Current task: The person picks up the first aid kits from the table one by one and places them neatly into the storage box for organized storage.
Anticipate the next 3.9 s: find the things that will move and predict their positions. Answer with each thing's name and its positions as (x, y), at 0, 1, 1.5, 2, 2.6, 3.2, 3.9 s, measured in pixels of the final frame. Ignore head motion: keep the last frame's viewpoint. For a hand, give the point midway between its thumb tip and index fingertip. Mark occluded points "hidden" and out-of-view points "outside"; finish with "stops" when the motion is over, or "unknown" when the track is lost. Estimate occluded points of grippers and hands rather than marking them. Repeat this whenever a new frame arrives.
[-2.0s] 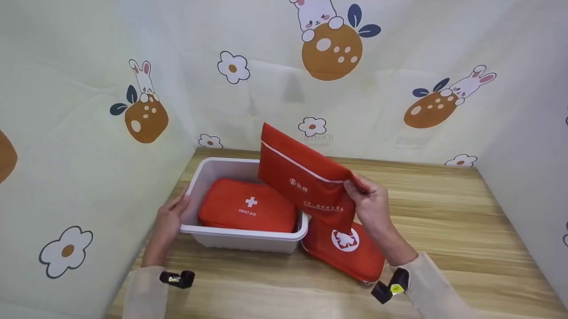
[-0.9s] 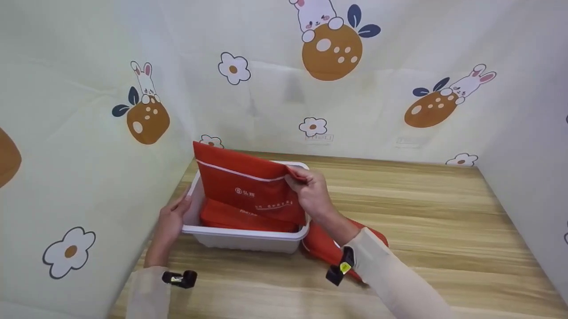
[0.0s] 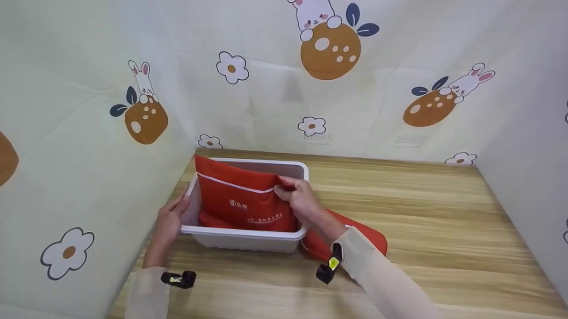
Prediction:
right hand: (267, 186) (273, 183) (285, 176) (302, 181) (321, 197) (337, 218) (356, 234)

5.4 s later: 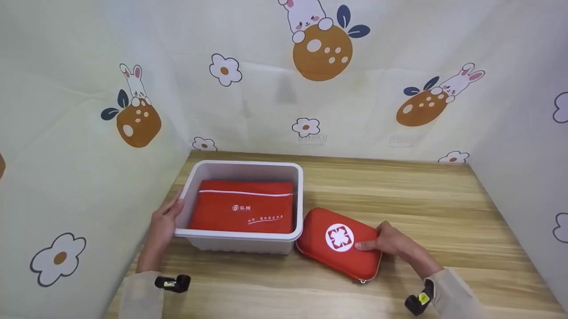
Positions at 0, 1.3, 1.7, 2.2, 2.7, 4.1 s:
red hard case with round white emblem: (339, 244) (347, 219) (353, 210) (356, 202) (343, 199) (287, 196)
right hand: (361, 244) (372, 209) (379, 203) (381, 199) (370, 194) (316, 188)

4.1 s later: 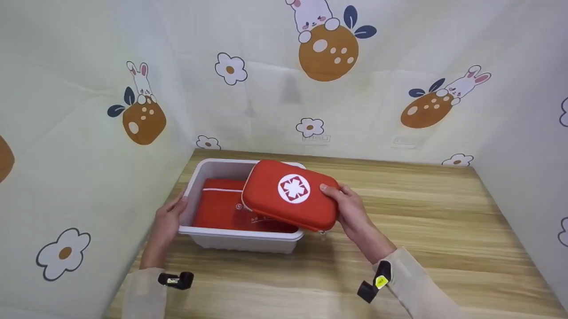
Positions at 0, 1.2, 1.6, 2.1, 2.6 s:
red hard case with round white emblem: (290, 195) (246, 199) (240, 200) stops
right hand: (319, 188) (275, 184) (271, 184) (277, 192) (281, 195)

